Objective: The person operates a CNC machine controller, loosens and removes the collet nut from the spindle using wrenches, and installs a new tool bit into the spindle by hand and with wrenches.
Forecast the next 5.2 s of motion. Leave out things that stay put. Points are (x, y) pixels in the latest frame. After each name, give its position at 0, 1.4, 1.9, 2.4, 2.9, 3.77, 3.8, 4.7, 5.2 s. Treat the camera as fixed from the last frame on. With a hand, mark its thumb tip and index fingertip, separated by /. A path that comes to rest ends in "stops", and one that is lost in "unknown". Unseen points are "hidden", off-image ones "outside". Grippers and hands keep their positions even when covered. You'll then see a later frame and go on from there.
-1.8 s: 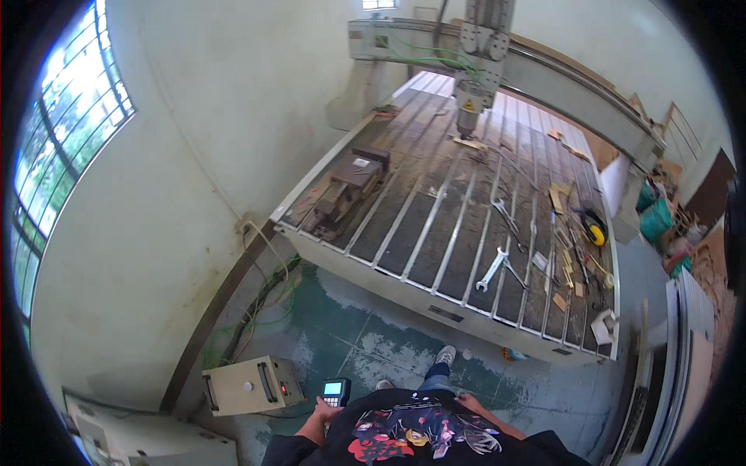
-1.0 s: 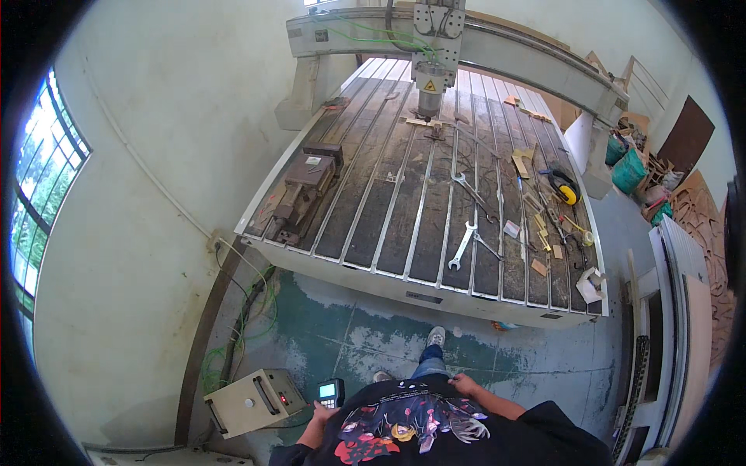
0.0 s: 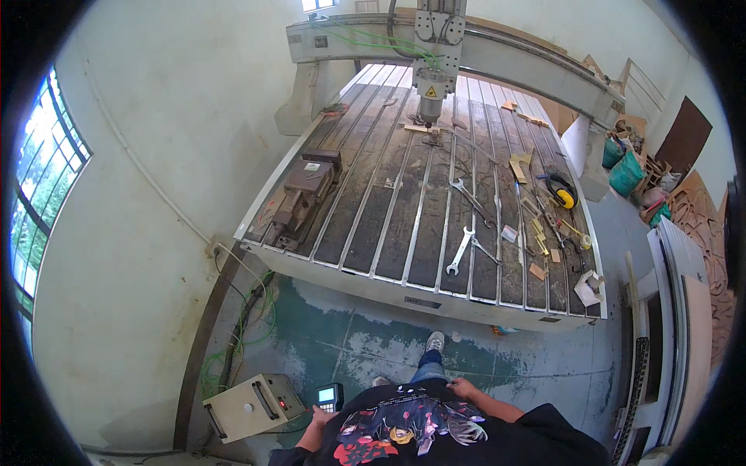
handheld CNC controller with keypad: hidden (330, 399) (327, 394) (324, 402) (328, 399) (329, 399) (330, 399) (349, 295) (337, 225)
right hand: (445, 386)/(449, 386) (446, 385)/(450, 385) (546, 447)/(504, 447) outside outside outside outside (466, 345)/(468, 347) (488, 287)/(493, 279)

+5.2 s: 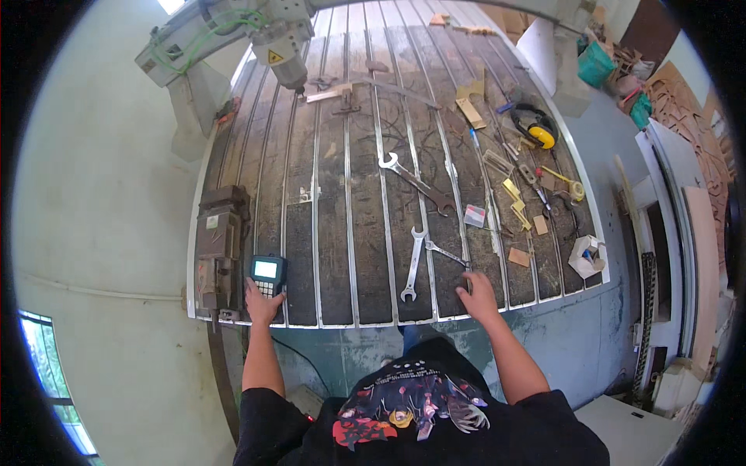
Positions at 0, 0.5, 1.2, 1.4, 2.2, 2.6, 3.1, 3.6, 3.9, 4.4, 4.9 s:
short shiny silver wrench: (414, 264) (418, 254) (397, 249) (363, 246) (355, 250) (351, 251) (352, 248) (353, 253) stops
long tarnished wrench: (416, 183) (415, 182) (418, 186) (421, 205) (416, 236) (402, 251) stops
left hand: (282, 297)/(247, 277) (427, 276)/(415, 257) (396, 266)/(393, 250) (368, 263)/(364, 247) (357, 265)/(362, 246) (345, 267)/(349, 237) (342, 265)/(348, 236) (353, 274)/(356, 247) stops
right hand: (461, 290)/(466, 276) (438, 204)/(438, 189) (443, 216)/(439, 195) (443, 236)/(440, 214) (428, 268)/(431, 251) (406, 277)/(410, 267) (403, 276)/(406, 264) (413, 287)/(415, 272) (417, 284)/(419, 268) (421, 284)/(425, 269) (422, 283)/(426, 266)

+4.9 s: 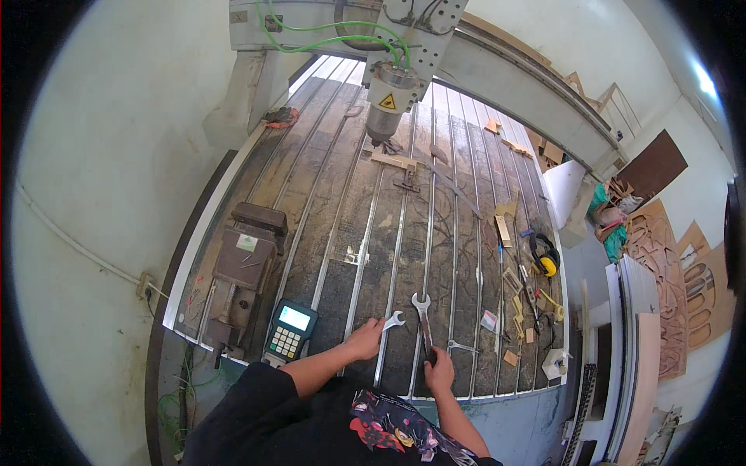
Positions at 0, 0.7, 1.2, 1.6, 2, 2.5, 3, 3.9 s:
short shiny silver wrench: (382, 327) (356, 268) (351, 169) (353, 165) (355, 163) (359, 165) (349, 170) (346, 151)
long tarnished wrench: (427, 334) (428, 339) (426, 353) (425, 338) (422, 335) (418, 340) (405, 238) (388, 176)
left hand: (374, 342)/(382, 319) (359, 265)/(363, 261) (353, 167)/(353, 164) (357, 163)/(358, 161) (359, 161)/(359, 159) (364, 161)/(365, 159) (354, 168)/(356, 167) (351, 146)/(351, 148)
right hand: (428, 363)/(435, 350) (426, 363)/(437, 349) (420, 372)/(431, 364) (423, 355)/(427, 345) (421, 351)/(420, 342) (419, 355)/(418, 346) (409, 249)/(403, 247) (389, 177)/(383, 180)

